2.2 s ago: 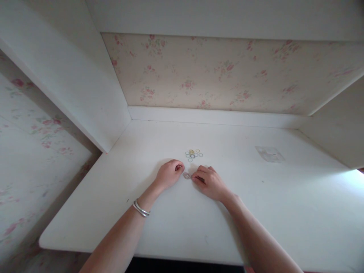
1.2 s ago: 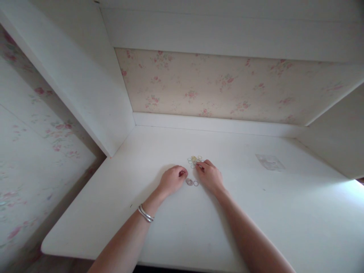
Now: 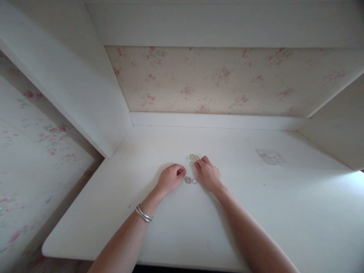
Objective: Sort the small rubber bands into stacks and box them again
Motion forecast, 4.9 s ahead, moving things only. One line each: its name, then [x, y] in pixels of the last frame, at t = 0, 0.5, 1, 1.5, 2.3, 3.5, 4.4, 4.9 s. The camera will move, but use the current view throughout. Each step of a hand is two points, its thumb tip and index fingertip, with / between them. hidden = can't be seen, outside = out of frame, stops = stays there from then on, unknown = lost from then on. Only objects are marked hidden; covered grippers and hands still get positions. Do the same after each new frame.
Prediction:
blue rubber band: [196, 163] [199, 161] [199, 165] [194, 181] [196, 180] hidden hidden hidden
blue rubber band: hidden hidden hidden [198, 163] [198, 163] [199, 163] [197, 179] [195, 179]
left hand: [184, 172]/[186, 172] [183, 172]/[186, 173] [183, 172]/[185, 173] [183, 172]/[185, 172] [184, 171]/[186, 172] [201, 163]/[199, 165] [196, 177]/[198, 180] [182, 166]/[183, 168]
right hand: [197, 164]/[196, 166] [202, 159]/[199, 161] [202, 166]/[199, 167] [198, 182]/[194, 182] [202, 180]/[198, 181] [214, 167]/[210, 168] [208, 170]/[205, 172] [203, 173]/[197, 167]

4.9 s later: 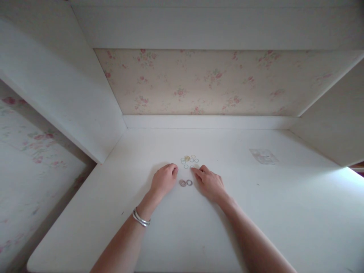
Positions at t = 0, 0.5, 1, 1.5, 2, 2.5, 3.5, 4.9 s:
blue rubber band: [192, 168] [196, 174] [188, 183] [189, 182] hidden hidden hidden hidden
blue rubber band: [192, 160] [192, 160] [192, 160] [192, 160] [193, 160] [190, 180] [190, 181] hidden
left hand: [176, 169]/[178, 172] [178, 170]/[178, 172] [178, 169]/[178, 171] [181, 167]/[182, 169] [193, 162]/[193, 164] [189, 174]/[190, 178] [181, 169]/[184, 172] [181, 172]/[183, 174]
right hand: [198, 175]/[192, 170] [199, 175]/[196, 177] [193, 183]/[189, 186] [203, 167]/[200, 169] [203, 167]/[199, 169] [202, 167]/[199, 168] [201, 169]/[198, 161] [200, 168]/[198, 170]

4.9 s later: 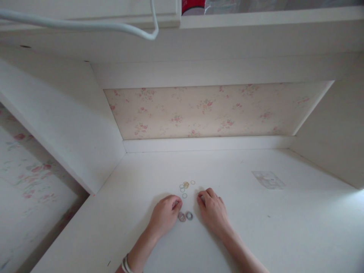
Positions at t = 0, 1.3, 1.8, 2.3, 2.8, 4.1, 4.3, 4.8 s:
blue rubber band: [198, 195] [190, 216] [189, 216] [189, 217] hidden hidden hidden hidden
yellow rubber band: [193, 182] [193, 182] [193, 182] [193, 182] [193, 185] [199, 214] stops
right hand: [200, 197]/[199, 199] [195, 217]/[192, 221] [194, 215]/[191, 218] [198, 198]/[195, 190] [195, 190]/[193, 189] [203, 215]/[198, 217] [204, 213]/[199, 214] [202, 216]/[198, 218]

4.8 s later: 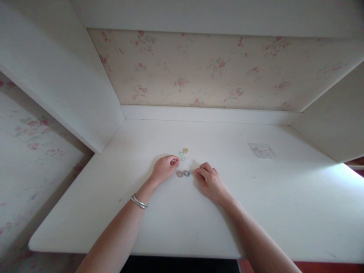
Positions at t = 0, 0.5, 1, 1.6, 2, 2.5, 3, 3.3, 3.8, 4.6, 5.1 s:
yellow rubber band: hidden hidden [186, 150] [186, 150] [188, 152] [196, 167] [196, 174] [196, 175] [195, 175] [193, 173] hidden
left hand: [179, 161]/[180, 162] [179, 161]/[180, 162] [181, 157]/[181, 158] [187, 151]/[186, 152] [187, 150]/[188, 150] [196, 167]/[196, 166] [196, 175]/[196, 178] [196, 175]/[195, 180] [195, 173]/[194, 178] [168, 158]/[166, 164] [169, 157]/[165, 167]
right hand: [198, 173]/[194, 175] [197, 175]/[193, 176] [209, 163]/[205, 164] [207, 165]/[203, 165] [207, 165]/[203, 166] [206, 165]/[203, 166] [206, 166]/[202, 167] [205, 167]/[201, 167] [205, 167]/[201, 167] [204, 167]/[200, 168] [189, 154]/[185, 153]

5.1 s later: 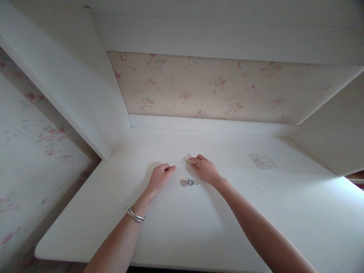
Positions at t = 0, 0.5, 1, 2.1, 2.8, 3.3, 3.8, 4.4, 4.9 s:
yellow rubber band: [189, 161] [189, 160] [188, 161] [196, 181] [196, 182] [195, 182] [198, 181] hidden hidden
left hand: [174, 166]/[170, 175] [175, 167]/[171, 175] [176, 167]/[172, 175] [177, 168]/[172, 176] [177, 168]/[172, 176] [177, 168]/[172, 176] [180, 171]/[175, 179] [193, 164]/[192, 165] [194, 165]/[193, 167]
right hand: [192, 163]/[188, 162] [191, 161]/[191, 163] [191, 161]/[189, 163] [200, 183]/[195, 183] [199, 185]/[195, 185] [199, 185]/[194, 184] [211, 171]/[208, 173] stops

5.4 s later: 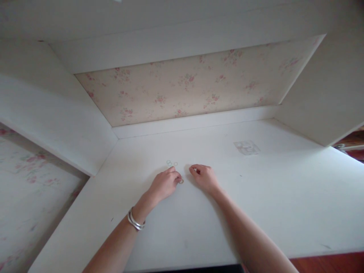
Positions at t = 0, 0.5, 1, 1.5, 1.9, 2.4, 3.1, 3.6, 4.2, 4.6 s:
yellow rubber band: [175, 163] [175, 163] [175, 163] [175, 163] [175, 163] [175, 163] [182, 171] [176, 183] stops
left hand: [179, 179]/[181, 182] [181, 181]/[183, 184] [182, 184]/[183, 186] [182, 184]/[182, 186] [176, 179]/[175, 180] [163, 173]/[163, 176] stops
right hand: [192, 168]/[190, 171] [191, 169]/[189, 171] [191, 169]/[189, 172] [191, 170]/[189, 173] [191, 171]/[189, 173] [183, 168]/[179, 161] [184, 172]/[183, 173] [181, 183]/[179, 184] stops

